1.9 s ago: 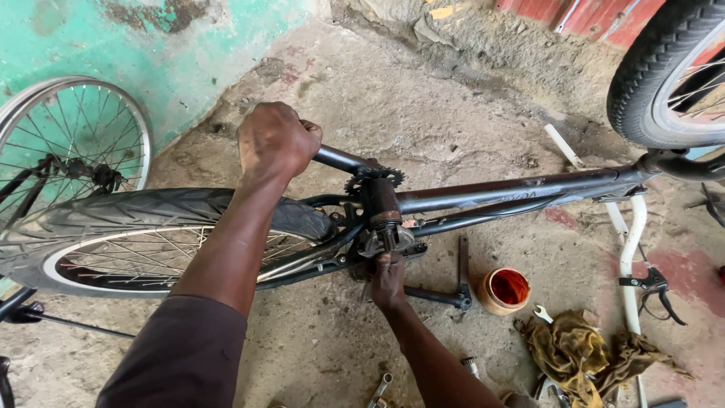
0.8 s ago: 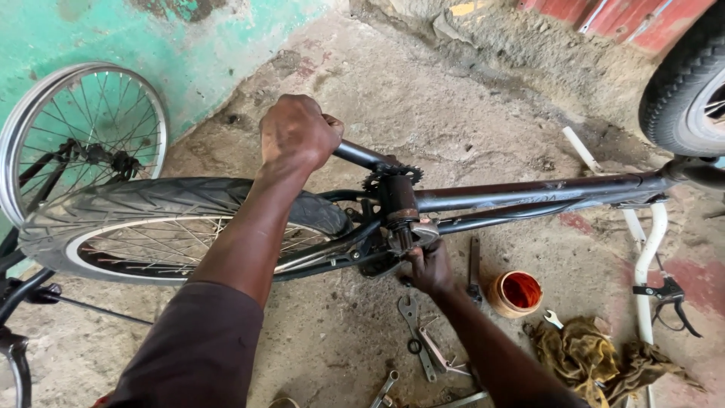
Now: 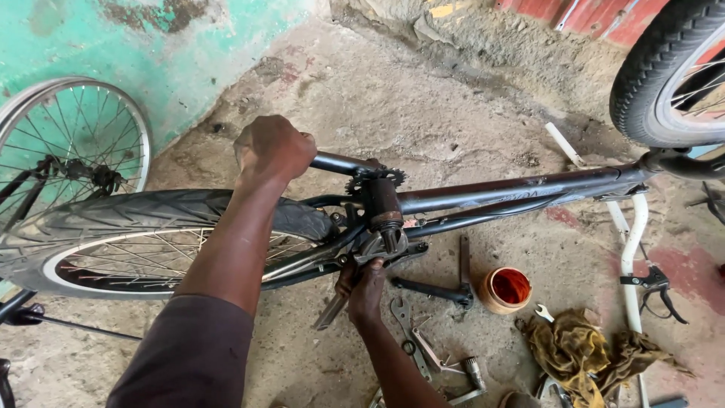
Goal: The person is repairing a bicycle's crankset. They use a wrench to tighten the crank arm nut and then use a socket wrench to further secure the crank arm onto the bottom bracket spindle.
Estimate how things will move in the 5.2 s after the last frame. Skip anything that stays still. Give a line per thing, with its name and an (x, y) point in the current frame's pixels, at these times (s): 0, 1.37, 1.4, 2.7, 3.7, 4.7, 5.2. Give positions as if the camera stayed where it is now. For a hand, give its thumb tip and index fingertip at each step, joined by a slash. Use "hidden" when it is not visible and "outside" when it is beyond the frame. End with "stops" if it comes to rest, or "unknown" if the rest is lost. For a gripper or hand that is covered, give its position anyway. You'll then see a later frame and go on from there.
black crank arm with chainring: (342, 164) (345, 166) (345, 165) (414, 123) hidden (368, 181) (368, 181)
pipe wrench: (355, 281) (389, 259) (391, 258) hidden outside stops
left hand: (297, 142)/(285, 151) (305, 135)/(294, 147) (309, 132)/(298, 144) (421, 137)/(425, 135) (357, 139)/(410, 141) (352, 248)/(362, 253) (345, 255)/(332, 234)
right hand: (385, 257)/(344, 278) (393, 259)/(380, 284) (394, 258)/(383, 284) (425, 281)/(409, 280) (478, 222)/(473, 215) (344, 281)/(346, 269) (443, 281)/(441, 294)

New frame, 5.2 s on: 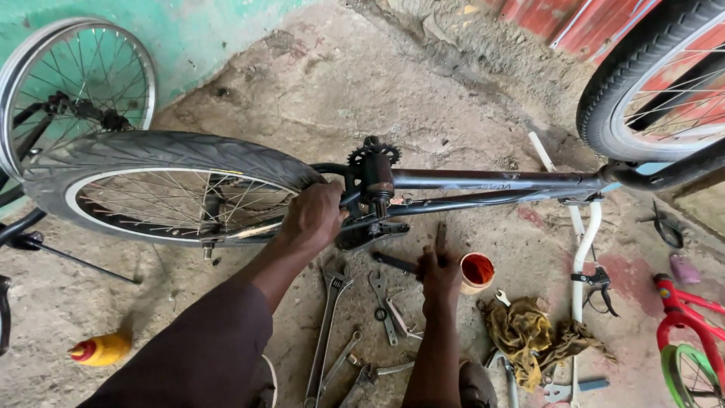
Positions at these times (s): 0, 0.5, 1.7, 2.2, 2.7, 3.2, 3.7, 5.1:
black crank arm with chainring: (372, 148) (372, 148) (372, 148) (421, 128) (364, 103) (381, 101) stops
dark metal lock ring: (381, 314) hidden (384, 206) (386, 210) (388, 213) (396, 214) (393, 210) (386, 202)
left hand: (346, 211)/(336, 192) (342, 209)/(339, 206) (345, 153)/(341, 149) (346, 121)/(346, 129) (347, 86)/(385, 106) (373, 103)/(382, 116) (375, 98)/(387, 118) (373, 96)/(388, 108)
right hand: (428, 246)/(425, 257) (381, 313)/(381, 307) (398, 202)/(375, 215) (372, 201)/(370, 223) (360, 215)/(381, 208) (415, 216)/(408, 209) (402, 217)/(402, 214) (365, 199)/(393, 196)

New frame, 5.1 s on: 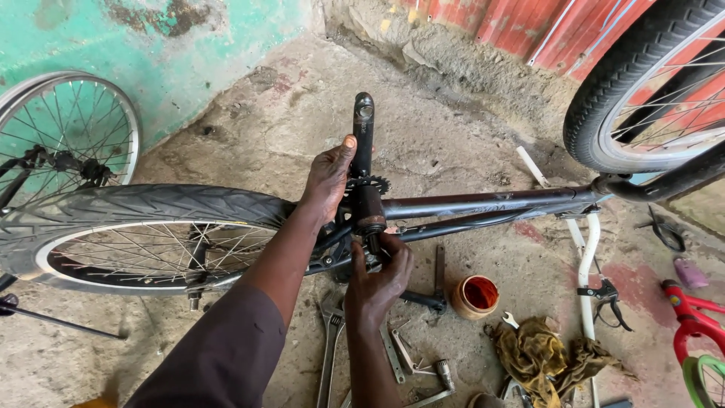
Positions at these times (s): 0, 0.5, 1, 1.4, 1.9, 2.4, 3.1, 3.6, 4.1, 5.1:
black crank arm with chainring: (362, 136) (362, 136) (363, 137) (355, 151) (356, 155) (352, 150) (352, 150) (350, 155) (348, 153) (338, 147)
dark metal lock ring: (375, 246) (377, 236) (378, 232) (379, 233) (382, 233) (379, 232) (376, 232) (374, 234) (374, 232) hidden
small dark nuts and washers: hidden hidden hidden hidden hidden (309, 178) (336, 194) (317, 177) (316, 176) (348, 220)
left hand: (352, 138)/(370, 147) (352, 139)/(369, 147) (355, 140)/(368, 144) (358, 132)/(349, 129) (330, 136)/(330, 130) (275, 134)/(307, 142) (316, 156)/(341, 165) (314, 134)/(318, 122) (309, 132)/(316, 125) (323, 173)/(365, 190)
right hand: (353, 243)/(382, 238) (361, 235)/(383, 233) (363, 237)/(389, 234) (362, 240)/(391, 237) (371, 240)/(391, 241) (368, 240)/(388, 239) (365, 239)/(386, 238) (362, 241)/(386, 240) (365, 239)/(390, 243) (424, 251)/(429, 252)

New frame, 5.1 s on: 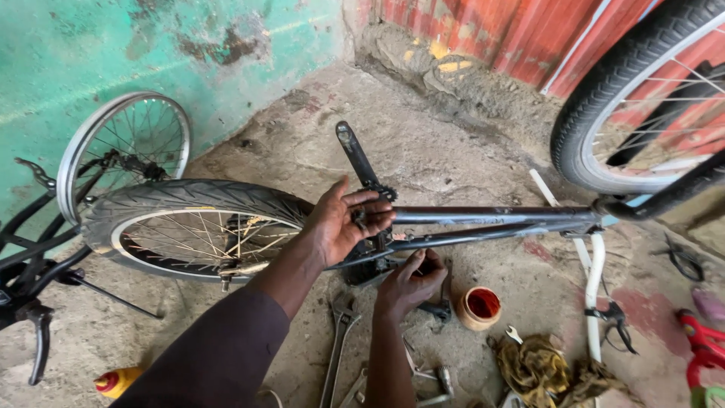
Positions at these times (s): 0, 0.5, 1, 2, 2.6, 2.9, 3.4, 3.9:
plain black crank arm: (433, 309) (433, 309) (433, 309) (433, 309) (433, 309) (433, 309) (409, 309) (411, 277)
small dark nuts and washers: (360, 218) (373, 265) hidden hidden hidden hidden hidden hidden
left hand: (342, 176)/(376, 194) (376, 237)/(393, 239) (397, 289)/(410, 296) (353, 240)/(361, 241) (361, 245)/(363, 241) (366, 244)/(374, 244) (345, 205)/(359, 219) (371, 252)/(369, 260)
right hand: (425, 251)/(430, 254) (407, 305)/(404, 308) (358, 399)/(374, 401) (361, 379)/(369, 365) (376, 372)/(383, 368) (404, 332)/(405, 327) (420, 330)/(423, 317) (410, 285)/(399, 275)

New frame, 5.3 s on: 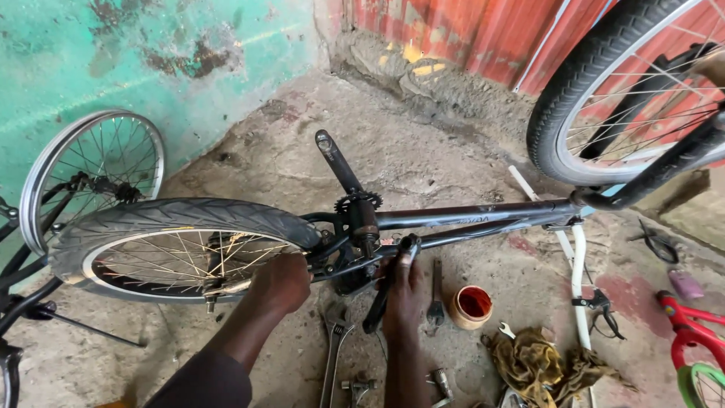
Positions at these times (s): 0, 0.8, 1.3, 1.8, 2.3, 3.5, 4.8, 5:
plain black crank arm: (390, 283) (374, 283) (378, 281) (395, 260) (398, 263) (400, 259) (383, 284) (388, 284)
left hand: (309, 276)/(296, 278) (302, 261)/(298, 262) (313, 264)/(306, 273) (314, 264)/(305, 265) (314, 263)/(305, 268) (311, 260)/(307, 259) (309, 263)/(305, 264) (312, 262)/(304, 266)
right hand: (406, 258)/(388, 256) (400, 275)/(379, 262) (400, 272)/(377, 258) (379, 270)/(389, 262) (379, 272)/(394, 264) (386, 269)/(391, 259) (390, 271)/(380, 271) (405, 267)/(380, 277)

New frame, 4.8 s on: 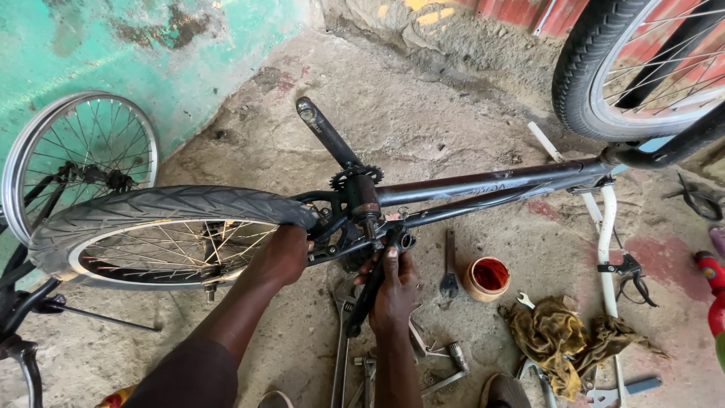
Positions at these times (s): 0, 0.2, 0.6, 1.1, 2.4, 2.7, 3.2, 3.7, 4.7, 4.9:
black crank arm with chainring: (328, 135) (328, 135) (328, 135) (328, 135) (320, 138) (318, 186) (353, 174) stops
plain black crank arm: (375, 280) (376, 286) (363, 296) (361, 297) (372, 246) (372, 249) (385, 253) (374, 282) (380, 233) (389, 231)
left hand: (305, 245)/(302, 246) (308, 245)/(301, 249) (309, 244)/(305, 246) (309, 246)/(302, 252) (331, 240)/(300, 246) (319, 224)/(273, 216) (301, 155)/(307, 156) (318, 165)/(323, 171) (321, 169)/(326, 176) (311, 161)/(321, 165)
right hand: (394, 251)/(383, 252) (410, 247)/(381, 260) (402, 259)/(364, 254) (394, 258)/(362, 255) (360, 256)/(373, 237) (366, 262)/(374, 238) (374, 256)/(380, 237) (409, 246)/(384, 237) (364, 232)/(379, 233) (366, 225)/(367, 236)

